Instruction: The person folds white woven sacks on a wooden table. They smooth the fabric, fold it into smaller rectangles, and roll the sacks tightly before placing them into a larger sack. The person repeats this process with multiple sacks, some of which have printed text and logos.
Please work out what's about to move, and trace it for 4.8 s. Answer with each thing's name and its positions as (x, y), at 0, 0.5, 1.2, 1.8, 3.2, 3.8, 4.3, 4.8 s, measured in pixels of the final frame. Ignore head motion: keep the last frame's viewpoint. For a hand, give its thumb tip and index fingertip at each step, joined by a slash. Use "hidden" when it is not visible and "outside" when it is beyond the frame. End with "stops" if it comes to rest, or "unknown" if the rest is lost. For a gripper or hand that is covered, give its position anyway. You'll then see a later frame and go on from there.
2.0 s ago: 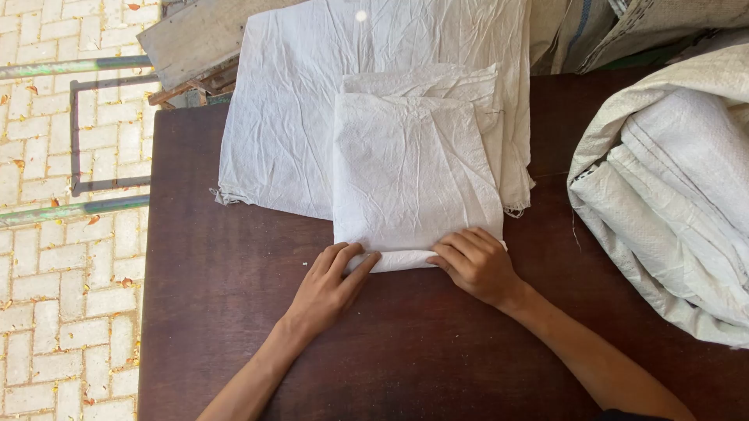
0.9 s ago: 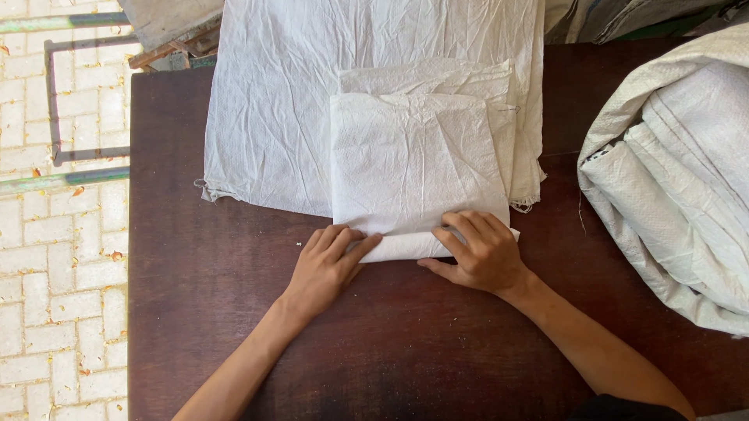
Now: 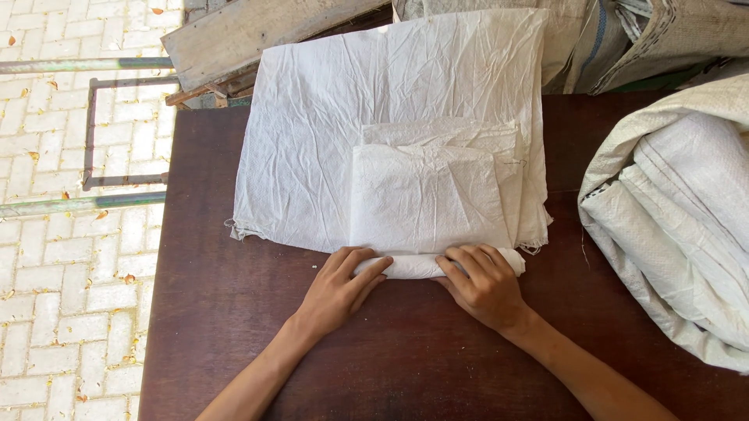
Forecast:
white woven sack: (435, 205) (443, 215) (434, 245) (433, 239) (430, 234) (430, 229) (428, 202) (427, 201)
left hand: (383, 280)/(391, 257) (366, 276)/(367, 242) (370, 298)/(370, 281) (387, 294)/(386, 271) (398, 266)/(394, 230) (411, 256)/(400, 215) (414, 238)/(399, 181) (411, 231)/(394, 181)
right hand: (438, 278)/(440, 259) (443, 265)/(448, 247) (432, 281)/(448, 279) (430, 302)/(444, 271) (426, 273)/(433, 244) (433, 254)/(441, 224) (435, 229)/(445, 185) (433, 243)/(432, 164)

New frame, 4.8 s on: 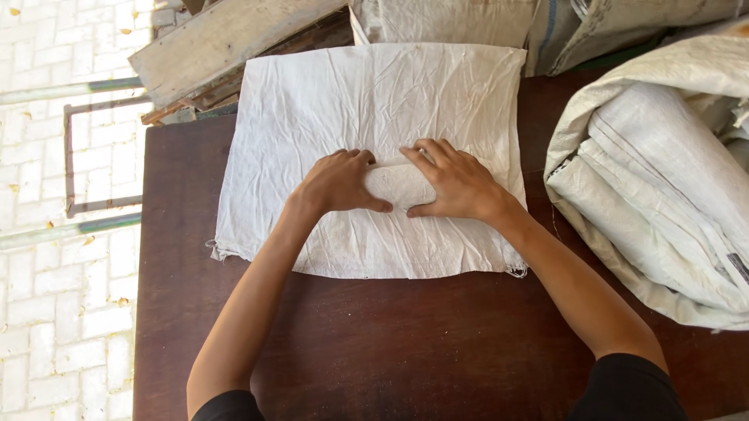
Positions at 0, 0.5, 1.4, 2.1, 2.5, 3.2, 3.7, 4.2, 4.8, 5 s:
white woven sack: (400, 184) (398, 182) outside outside outside outside outside outside outside outside
left hand: (387, 214)/(368, 168) (373, 215)/(362, 174) (679, 142)/(715, 70) (676, 64)/(682, 86) (711, 95)/(723, 90) (687, 50)/outside (748, 210)/outside (736, 254)/outside (717, 191)/outside (687, 158)/(742, 113)
right hand: (410, 223)/(402, 147) (415, 217)/(410, 151) outside (707, 205)/outside (705, 203)/outside (712, 200)/(743, 169) (691, 196)/(737, 196) outside (745, 200)/outside (746, 192)/outside

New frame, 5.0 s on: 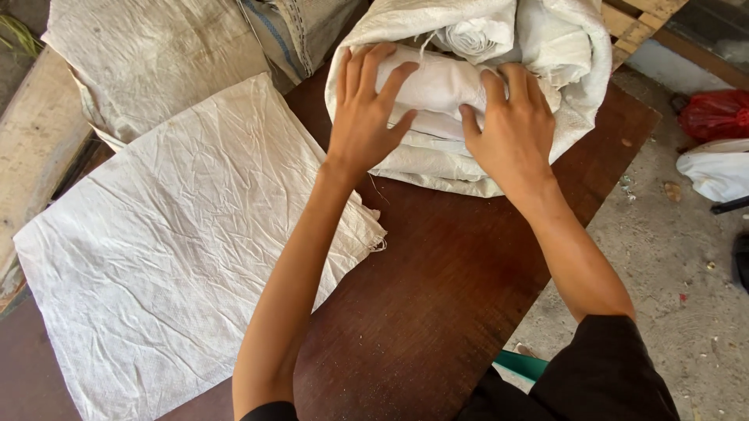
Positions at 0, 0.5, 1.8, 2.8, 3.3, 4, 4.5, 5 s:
white woven sack: (448, 85) (455, 94) (325, 142) stops
white woven sack with frayed hem: (197, 246) (197, 246) (171, 284) (152, 403) (167, 394) (138, 337) stops
left hand: (414, 112)/(411, 66) (361, 60)/(374, 34) (246, 311)/(203, 291) outside outside outside outside outside
right hand: (464, 111)/(487, 78) (411, 116)/(412, 68) (304, 237)/(299, 201) (354, 263)/(336, 283) (281, 274)/(257, 289) (266, 245)/(277, 243) (264, 242)/(257, 206) (265, 272)/(246, 263)

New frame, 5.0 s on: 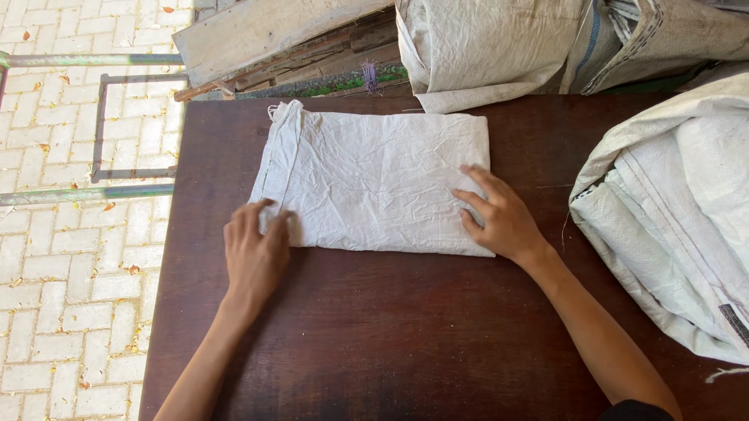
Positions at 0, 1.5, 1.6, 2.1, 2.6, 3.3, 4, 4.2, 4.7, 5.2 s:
white woven sack with frayed hem: (377, 181) (432, 192) (433, 196) (426, 191) (425, 194) (426, 188) (427, 188) (427, 189) (429, 185) (431, 182)
left hand: (291, 227)/(285, 209) (379, 239)/(368, 215) (397, 265)/(392, 234) (401, 271)/(395, 237) (404, 310)/(397, 273) (390, 290)/(393, 274) (341, 307)/(380, 280) (344, 295)/(376, 276) (359, 281)/(395, 266) (371, 282)/(395, 259)
right hand: (461, 211)/(455, 192) (476, 194)/(504, 164) (475, 193)/(510, 157) (426, 312)/(429, 289) (439, 300)/(432, 294) (419, 295)/(418, 276) (418, 297)/(422, 284) (416, 298)/(424, 285) (418, 276)/(433, 281) (422, 273)/(432, 267)

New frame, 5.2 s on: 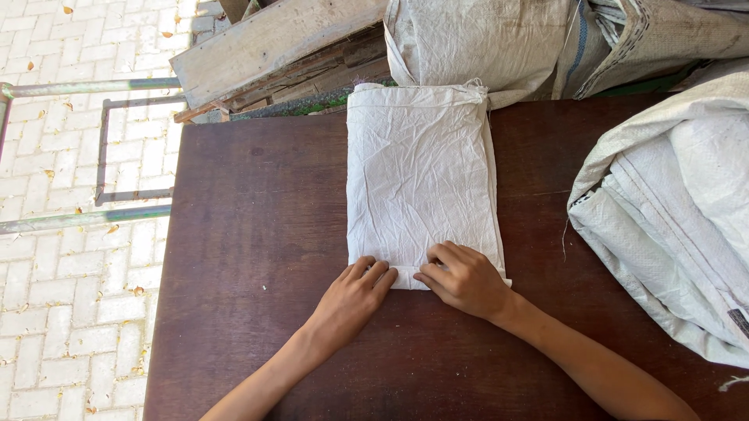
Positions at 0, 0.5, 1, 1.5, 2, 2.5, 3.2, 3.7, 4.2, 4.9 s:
white woven sack with frayed hem: (423, 188) (419, 189) (418, 197) (418, 193) (413, 186) (414, 187) (402, 189) (410, 195) (403, 195) (411, 197)
left hand: (369, 291)/(391, 267) (382, 278)/(382, 261) (396, 285)/(373, 278) (394, 294)/(392, 265) (385, 279)/(387, 255) (402, 287)/(398, 255) (394, 281)/(392, 252) (384, 282)/(403, 261) (394, 283)/(393, 254) (393, 287)/(403, 255)
right hand: (418, 280)/(429, 272) (414, 283)/(422, 267) (408, 293)/(416, 280) (412, 283)/(417, 276) (412, 277)/(422, 262) (418, 270)/(426, 263) (411, 282)/(410, 258) (412, 280)/(415, 262) (411, 277)/(411, 252) (407, 289)/(418, 254)

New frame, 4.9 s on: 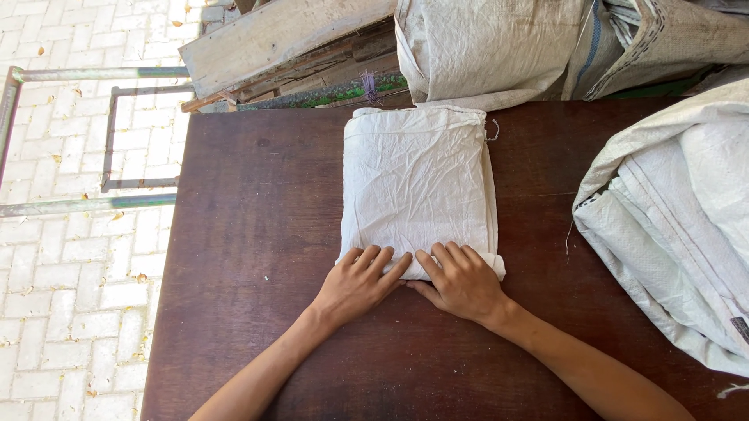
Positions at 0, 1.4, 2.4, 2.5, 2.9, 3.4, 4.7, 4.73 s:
white woven sack with frayed hem: (418, 195) (428, 203) (415, 210) (414, 211) (412, 212) (422, 216) (417, 231) (417, 231)
left hand: (398, 284)/(408, 252) (398, 285)/(417, 262) (406, 292)/(401, 255) (407, 292)/(400, 257) (408, 295)/(399, 259) (402, 286)/(410, 257) (397, 302)/(394, 253) (396, 304)/(395, 254)

